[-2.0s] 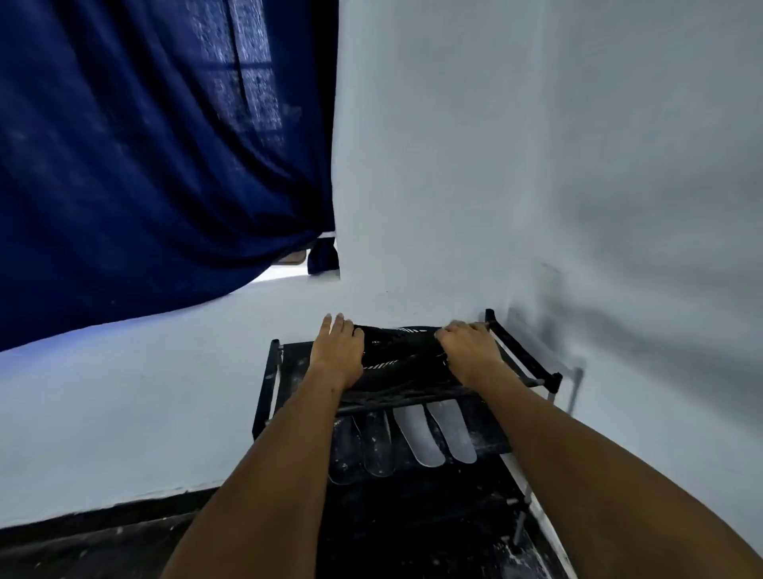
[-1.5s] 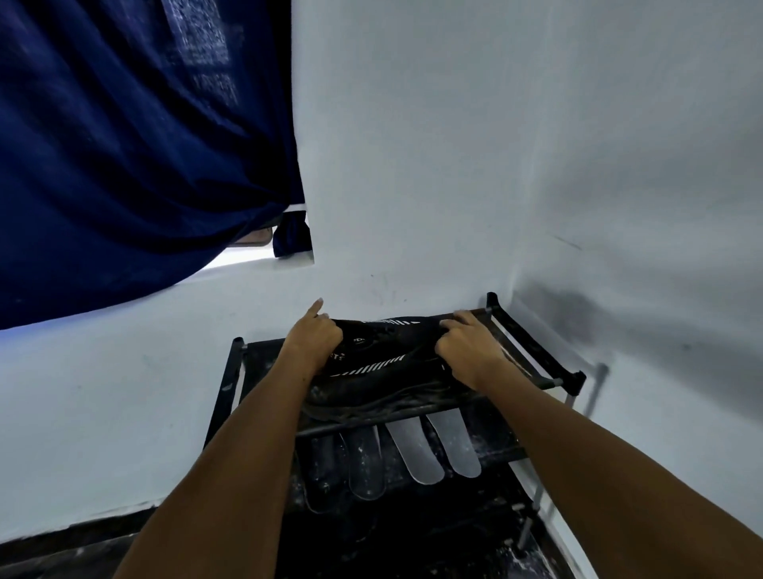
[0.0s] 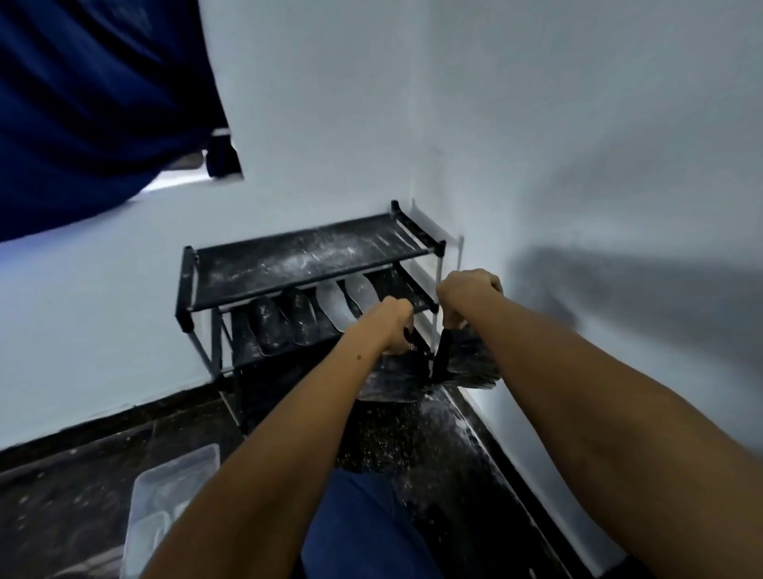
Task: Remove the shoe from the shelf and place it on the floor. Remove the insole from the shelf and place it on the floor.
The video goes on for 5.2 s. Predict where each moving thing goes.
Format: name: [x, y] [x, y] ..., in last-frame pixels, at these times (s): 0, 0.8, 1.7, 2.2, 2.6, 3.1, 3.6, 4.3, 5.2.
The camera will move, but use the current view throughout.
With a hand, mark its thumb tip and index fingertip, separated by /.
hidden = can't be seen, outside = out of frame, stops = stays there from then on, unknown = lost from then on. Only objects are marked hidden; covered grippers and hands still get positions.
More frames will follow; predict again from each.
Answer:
black sneaker with white stripes: [396, 375] [431, 450] [440, 470] [429, 461] stops
black sneaker with white stripes: [469, 358] [467, 429] [474, 450] hidden hidden hidden hidden hidden [467, 446]
black insole: [269, 324] [269, 324] [269, 324] [269, 324] [269, 324] [269, 324] [269, 324] [260, 351] [306, 479]
black insole: [302, 316] [302, 316] [302, 316] [302, 316] [302, 316] [302, 316] [302, 316] [300, 339] [347, 483]
left hand: [398, 344]/[406, 331] [460, 455]/[460, 453] [484, 489]/[481, 491] [400, 380]/[399, 372] [274, 342]/[276, 340] [255, 345]/[256, 347] [267, 343]/[257, 346] [251, 381]/[250, 372] [299, 521]/[301, 510]
right hand: [461, 320]/[460, 308] [478, 430]/[476, 434] [492, 476]/[490, 480] [426, 367]/[424, 365] [337, 323]/[337, 336] [308, 324]/[312, 329] [313, 328]/[325, 329] [322, 357]/[319, 351] [370, 508]/[367, 503]

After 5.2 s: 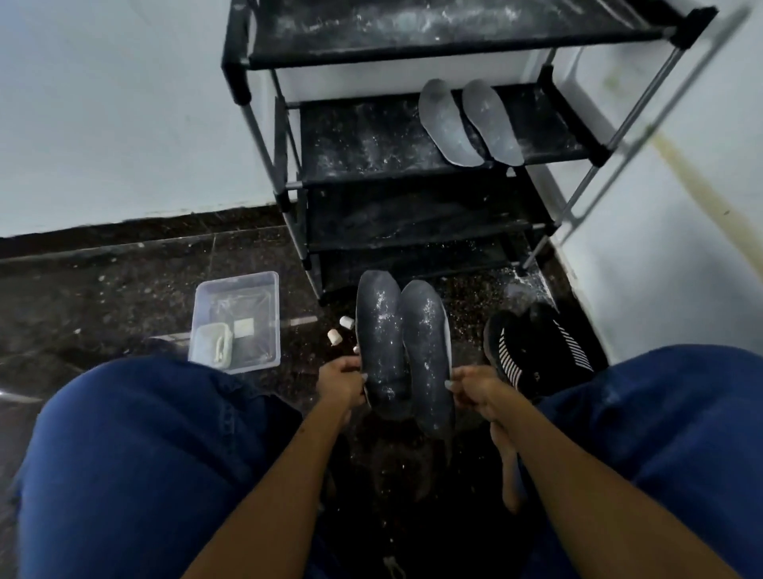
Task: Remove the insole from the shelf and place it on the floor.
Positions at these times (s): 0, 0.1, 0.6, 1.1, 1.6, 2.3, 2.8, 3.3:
black insole: [380, 340] [384, 345] [372, 391] [365, 401] stops
black insole: [428, 356] [425, 355] [418, 388] [411, 396] stops
light gray insole: [447, 123] [447, 123] [447, 123] [447, 123] [447, 123] [447, 123] [449, 133] [454, 157]
light gray insole: [492, 122] [492, 122] [492, 122] [492, 122] [492, 122] [492, 122] [494, 128] [504, 159]
left hand: [366, 379]/[367, 368] [372, 383]/[375, 374] [362, 425]/[363, 418] [355, 435]/[349, 431] [356, 376]/[359, 375] [450, 128]/[445, 133] [445, 148]/[430, 146] [439, 190]/[439, 178]
right hand: [447, 386]/[446, 381] [442, 387]/[441, 381] [435, 411]/[434, 406] [430, 422]/[427, 420] [448, 370]/[451, 367] [529, 138]/[527, 136] [505, 147]/[515, 143] [509, 201]/[502, 195]

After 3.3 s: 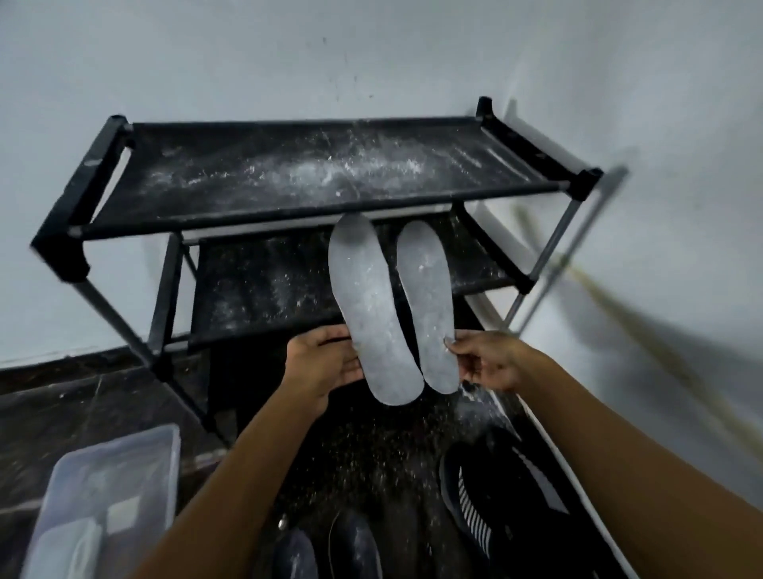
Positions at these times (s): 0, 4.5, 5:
light gray insole: [372, 310] [381, 520] [381, 520]
light gray insole: [429, 306] [418, 511] [410, 508]
right hand: [443, 346]/[433, 338] outside outside

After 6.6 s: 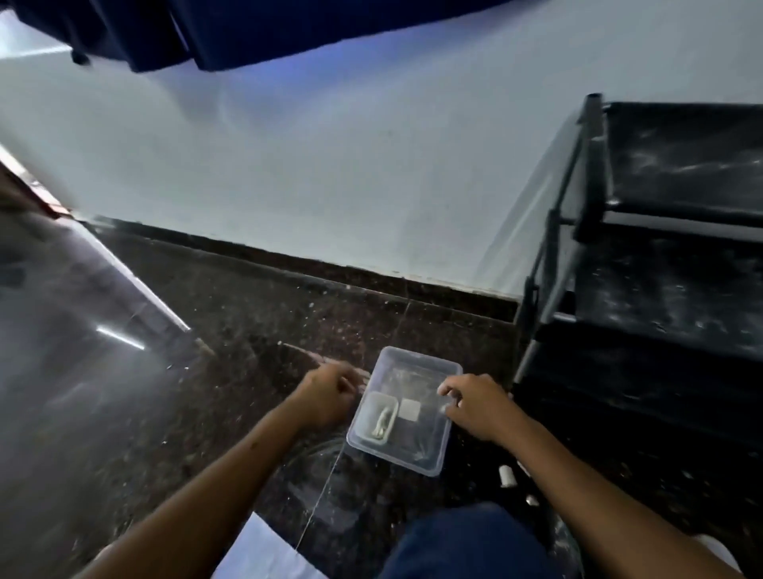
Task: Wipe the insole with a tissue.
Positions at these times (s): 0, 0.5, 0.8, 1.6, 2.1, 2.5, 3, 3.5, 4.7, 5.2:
black insole: [541, 574] [541, 574] [541, 574] [541, 574] [541, 574] [541, 574] [539, 568] [612, 512] [669, 461] [653, 464]
crumpled white tissue: [381, 423] [381, 423] [380, 413] [513, 449] [562, 516] outside outside [661, 549] outside outside
left hand: [348, 396]/[359, 388] [358, 420]/[362, 406] [364, 424]/[366, 411] [427, 381]/[435, 387] [513, 469]/[523, 475] [535, 565]/[525, 565] [528, 572]/[520, 572] [596, 492]/[582, 491] [634, 347]/[742, 397] [614, 350]/[752, 410]
right hand: [445, 408]/[438, 394] [381, 414]/[374, 413] [376, 420]/[373, 416] [509, 451]/[517, 442] [556, 512]/[553, 523] [562, 576]/outside outside [659, 555]/[653, 543] outside/[748, 487] outside

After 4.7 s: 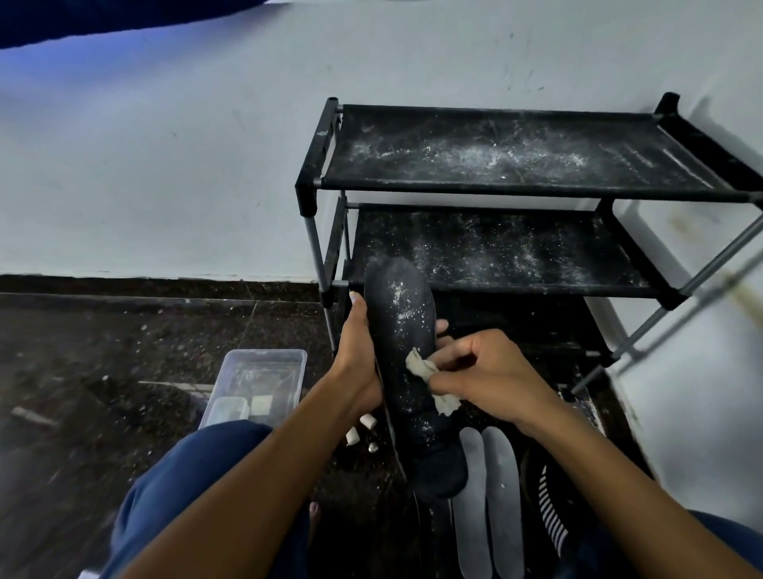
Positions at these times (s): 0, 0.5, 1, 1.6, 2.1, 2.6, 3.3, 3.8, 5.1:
black insole: [412, 376] [397, 381] [408, 391] [395, 406] [388, 400] [383, 393] [383, 391] [380, 398] [383, 412]
crumpled white tissue: [428, 377] [448, 310] [410, 301] [375, 322] [375, 321] [375, 319] [361, 324] [374, 309] [377, 304]
left hand: [357, 293]/[428, 314] [342, 298]/[420, 320] [366, 299]/[431, 329] [352, 313]/[421, 340] [338, 310]/[408, 331] [329, 308]/[398, 328] [328, 304]/[398, 325] [341, 308]/[402, 342] [350, 316]/[409, 350]
right hand: [425, 387]/[416, 373] [444, 319]/[442, 292] [419, 305]/[413, 290] [382, 332]/[377, 310] [380, 336]/[375, 311] [380, 321]/[383, 309] [379, 338]/[370, 321] [386, 329]/[378, 314] [389, 325]/[379, 301]

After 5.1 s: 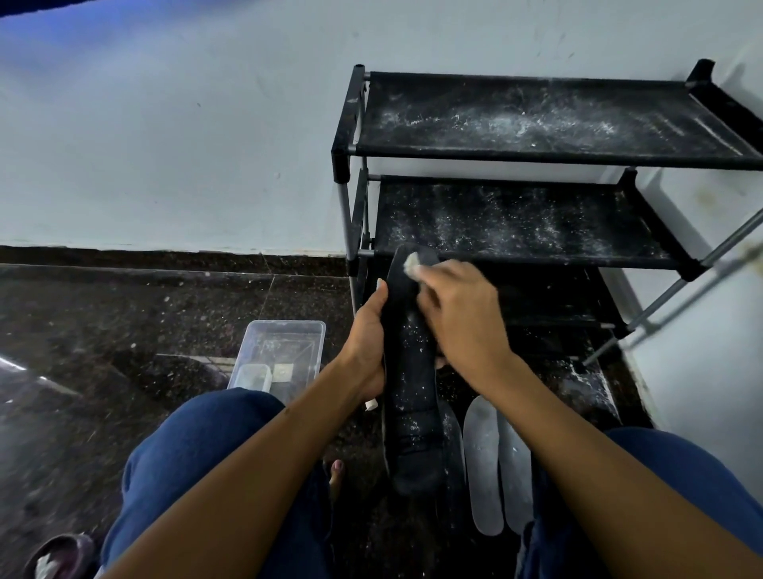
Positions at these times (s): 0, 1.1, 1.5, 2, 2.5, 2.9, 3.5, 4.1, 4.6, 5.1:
black insole: [412, 370] [404, 360] [406, 352] [400, 346] [402, 347] [401, 334] [403, 330] [400, 328] [394, 327] [393, 316]
crumpled white tissue: [412, 266] [401, 283] [403, 285] [392, 295] [393, 292] [396, 290] [405, 299] [401, 301] [395, 313] [385, 326]
left hand: [385, 278]/[444, 308] [378, 265]/[434, 296] [374, 265]/[432, 287] [359, 268]/[416, 290] [372, 271]/[424, 295] [369, 268]/[423, 294] [363, 267]/[423, 290] [377, 271]/[426, 295] [372, 274]/[423, 299] [389, 285]/[423, 305]
right hand: [423, 286]/[413, 264] [413, 296]/[406, 282] [414, 301]/[406, 284] [400, 313]/[395, 298] [409, 309]/[400, 293] [415, 313]/[408, 296] [419, 320]/[411, 307] [412, 326]/[405, 310] [405, 338]/[400, 324] [397, 344]/[388, 330]

